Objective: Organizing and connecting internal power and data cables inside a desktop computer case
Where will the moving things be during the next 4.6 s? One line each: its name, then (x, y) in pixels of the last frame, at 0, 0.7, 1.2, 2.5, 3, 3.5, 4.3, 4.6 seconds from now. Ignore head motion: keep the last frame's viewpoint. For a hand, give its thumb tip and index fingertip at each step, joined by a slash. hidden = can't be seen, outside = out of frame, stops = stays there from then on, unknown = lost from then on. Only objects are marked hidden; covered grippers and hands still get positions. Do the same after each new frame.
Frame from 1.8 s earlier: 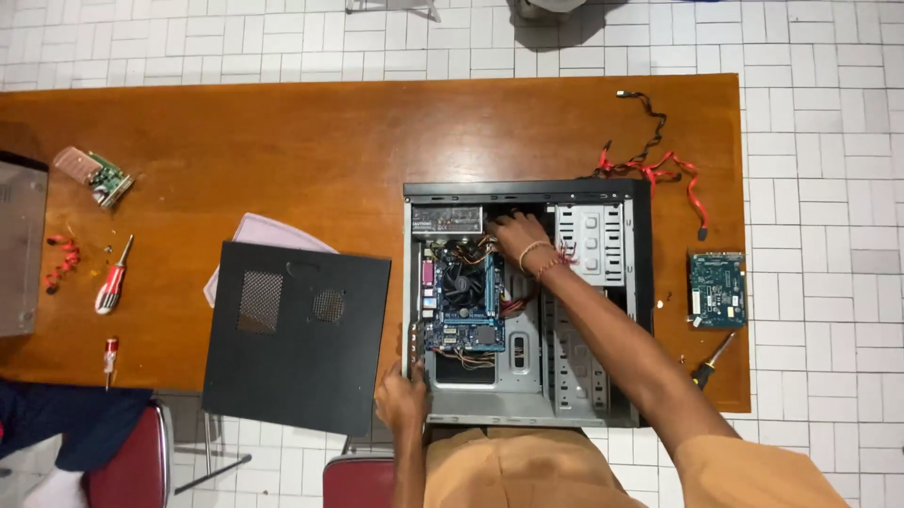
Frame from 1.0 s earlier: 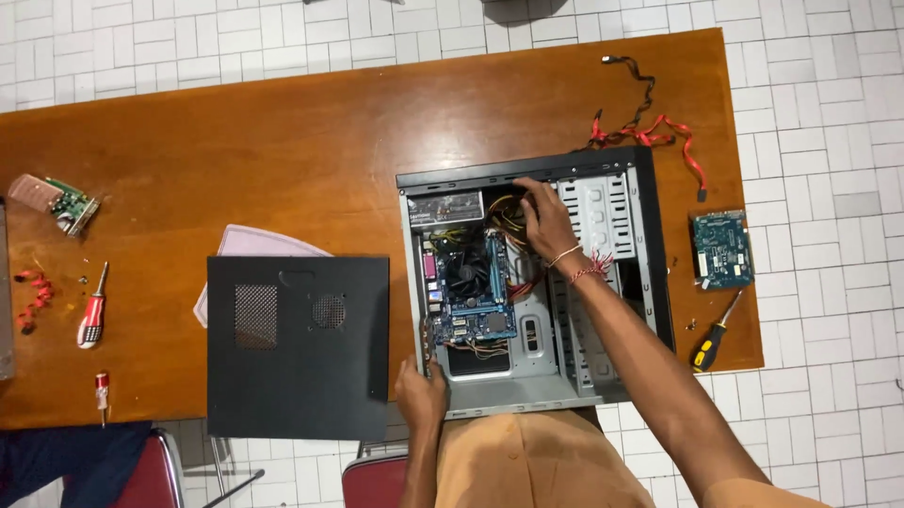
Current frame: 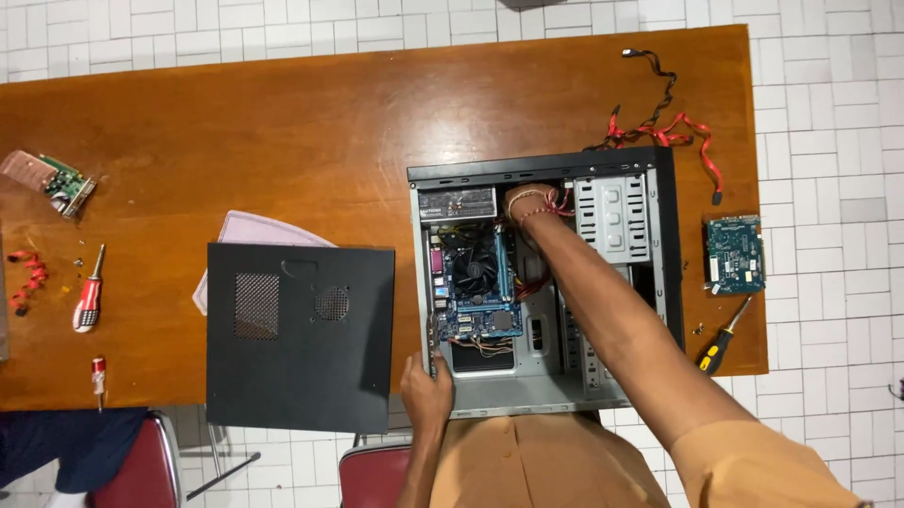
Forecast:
bundle of multicolored power supply wires: (513, 216) (520, 215) (529, 210) (533, 213) (535, 220) (535, 221) (525, 216) (525, 216)
left hand: (436, 352)/(434, 355) (444, 351)/(437, 355) (508, 276)/(522, 257) (540, 226)/(539, 228) (540, 227)/(541, 231) (534, 229)/(541, 228) (446, 328)/(416, 294) (437, 331)/(421, 311)
right hand: (513, 219)/(517, 215) (516, 228)/(521, 205) (611, 205)/(610, 193) (612, 207)/(610, 196) (614, 209)/(612, 197) (614, 210)/(611, 198) (681, 320)/(686, 313) (735, 251)/(704, 263)

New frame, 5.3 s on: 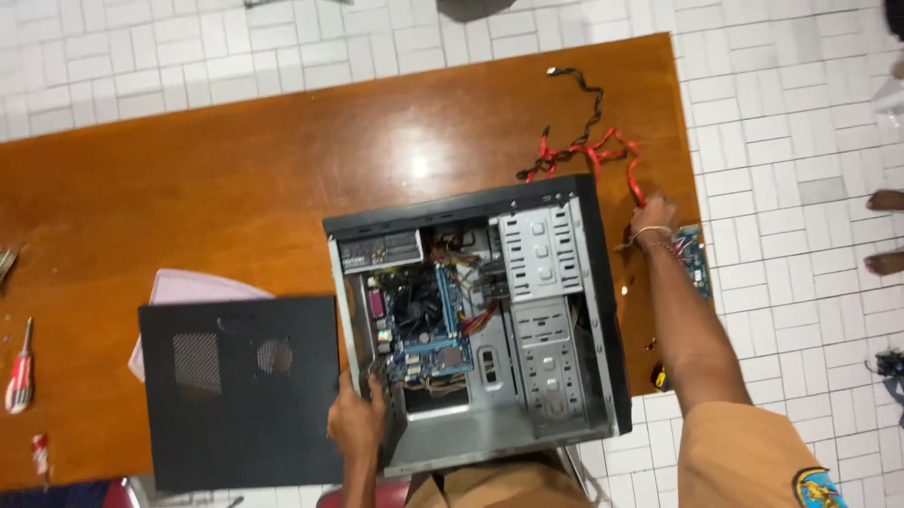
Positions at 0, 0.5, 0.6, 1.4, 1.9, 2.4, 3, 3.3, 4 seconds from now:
red SATA data cable: (627, 144) (742, 90) (817, 100) (585, 325) (535, 370) (529, 415) (532, 411) (534, 417) (512, 395)
left hand: (370, 378)/(352, 369) (372, 375)/(349, 368) (376, 375)/(346, 364) (504, 417)/(514, 410) (397, 444)/(407, 431) (377, 463)/(377, 449) (360, 458)/(356, 492) (372, 467)/(367, 486) (396, 477)/(383, 499)
right hand: (638, 208)/(651, 204) (708, 201)/(723, 205) (741, 240)/(765, 242) (657, 430)/(661, 411) (678, 395)/(680, 381) (679, 386)/(681, 373) (683, 370)/(674, 368) (689, 366)/(683, 366) (631, 390)/(629, 383)

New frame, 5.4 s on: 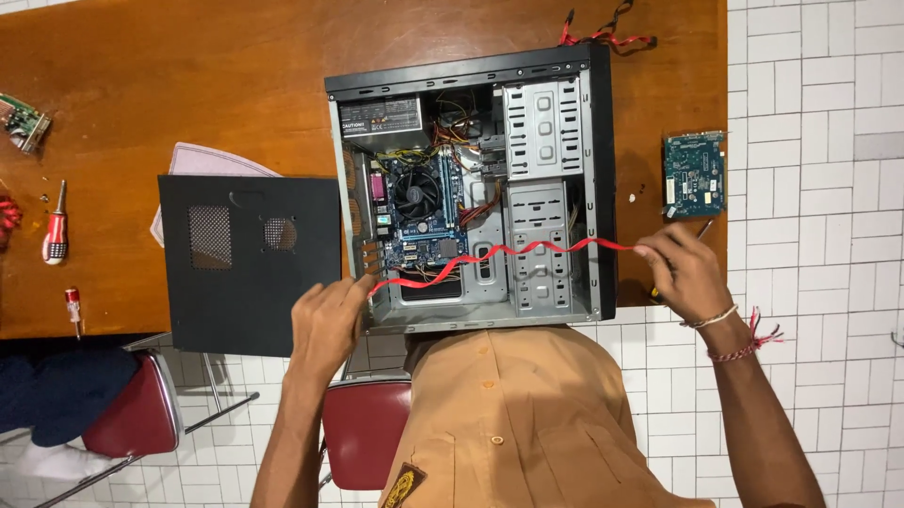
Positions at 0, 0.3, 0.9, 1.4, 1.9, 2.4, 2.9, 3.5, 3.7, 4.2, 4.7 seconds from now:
red SATA data cable: (503, 248) (493, 256) (513, 267) (506, 265) (421, 316) (469, 302) (451, 279) (431, 293) (441, 290) (439, 280) (383, 308)
left hand: (351, 289)/(371, 282) (363, 295)/(357, 292) (374, 313)/(379, 304) (342, 274)/(340, 269) (219, 245)/(229, 257) (324, 305)/(316, 308) (276, 297)/(295, 319) (250, 298)/(281, 313) (257, 294)/(283, 323) (260, 296)/(255, 288) (209, 279)/(201, 291)
right hand: (644, 249)/(637, 247) (624, 272)/(618, 282) (656, 252)/(655, 250) (667, 262)/(663, 254) (613, 363)/(631, 383) (628, 321)/(621, 315) (614, 298)/(621, 270) (603, 284)/(615, 271) (618, 281)/(632, 260) (625, 272)/(639, 254) (573, 341)/(580, 368)

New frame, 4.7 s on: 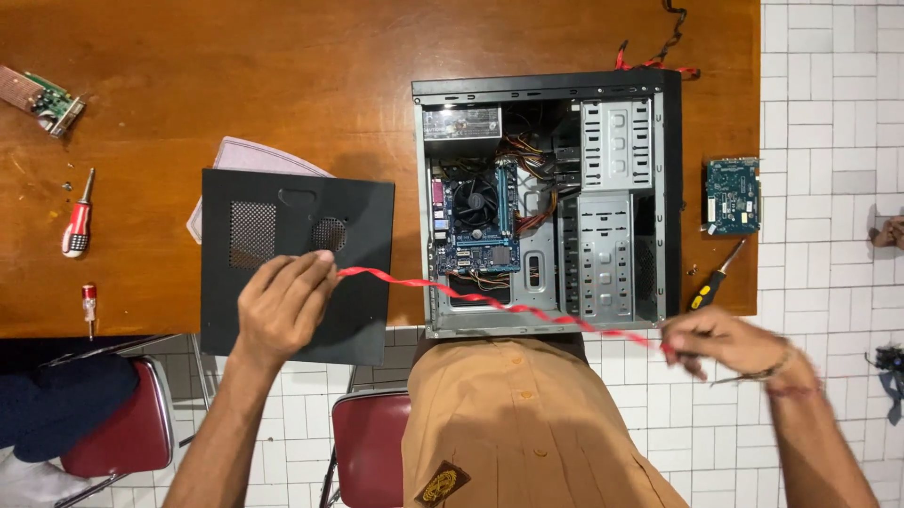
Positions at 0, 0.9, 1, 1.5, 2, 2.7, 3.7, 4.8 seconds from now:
red SATA data cable: (497, 305) (499, 300) (503, 303) (569, 295) (581, 283) (419, 359) (540, 347) (536, 322)
left hand: (339, 267)/(331, 279) (331, 279)/(341, 295) (327, 278)/(349, 313) (331, 298)/(325, 337) (324, 288)/(327, 321) (215, 272)/(192, 274) (401, 309)/(378, 321) (368, 335)/(377, 336)
right hand: (670, 344)/(674, 370) (668, 338)/(672, 327) (694, 327)/(694, 315) (816, 316)/(826, 276) (846, 327)/(830, 290) (638, 454)/(637, 451) (718, 327)/(700, 319) (714, 334)/(720, 322)

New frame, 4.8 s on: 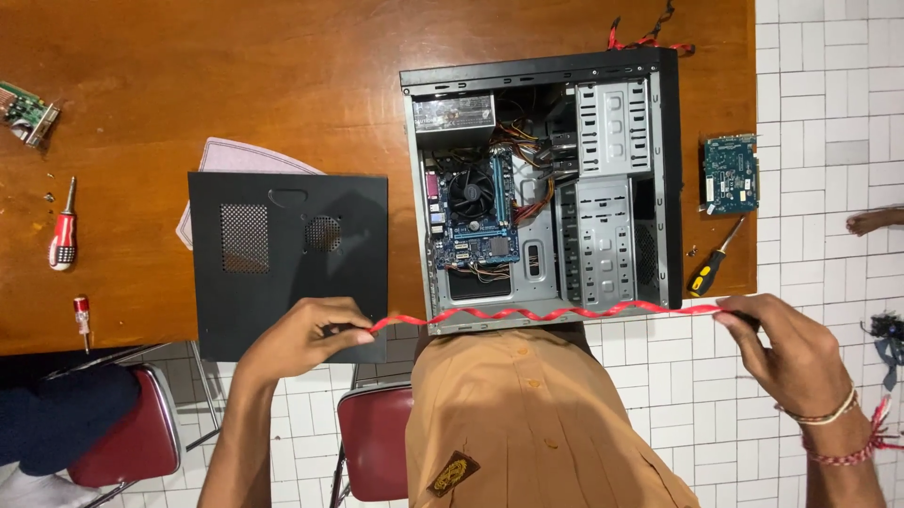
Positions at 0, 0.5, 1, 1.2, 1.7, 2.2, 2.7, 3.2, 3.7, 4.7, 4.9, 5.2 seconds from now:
red SATA data cable: (541, 316) (533, 303) (396, 388) (381, 432) (379, 501) (563, 194) (551, 144) (538, 173) (532, 162) (522, 177) (516, 170) (518, 170)
left hand: (371, 338)/(379, 338) (357, 288)/(345, 292) (131, 292)/(145, 304) (109, 350)/(83, 361) (170, 301)/(184, 325) (453, 244)/(442, 246) (468, 240)/(466, 236) (455, 239)/(457, 238) (441, 242)/(444, 241) (429, 236)/(436, 230) stops
right hand: (720, 320)/(726, 308) (733, 302)/(726, 299) (653, 471)/(639, 472) (690, 491)/(672, 494) (658, 461)/(653, 482) (599, 269)/(604, 256) (551, 250)/(553, 239) (550, 260)/(561, 252) (554, 255)/(569, 256) (527, 270)/(527, 265) (543, 261)/(537, 261) (556, 260)/(547, 260)

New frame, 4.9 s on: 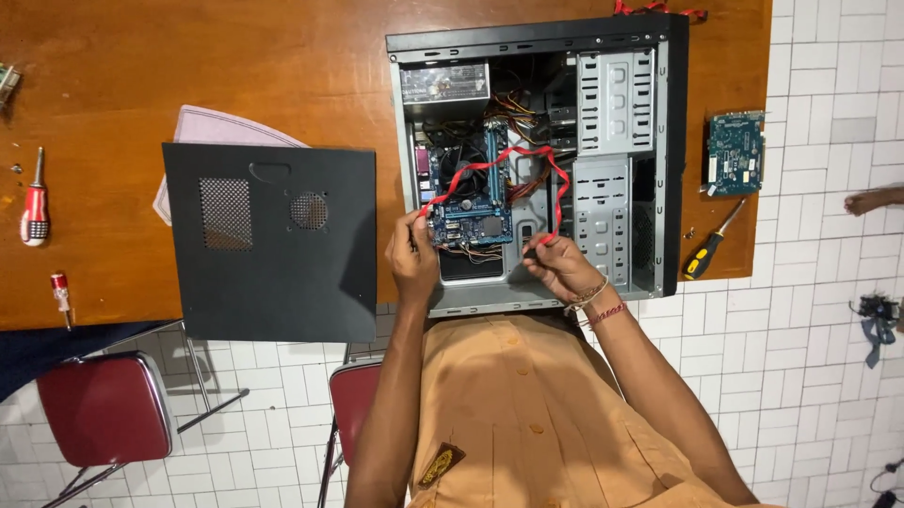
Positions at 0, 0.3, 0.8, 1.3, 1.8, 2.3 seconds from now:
red SATA data cable: (513, 150) (514, 149) (524, 154) (490, 156) (493, 163) (490, 165)
right hand: (538, 245)/(532, 244) (552, 243)/(543, 243) (520, 248)/(524, 243) (508, 240)/(517, 235) (518, 236)/(518, 237) (524, 242)/(510, 231)

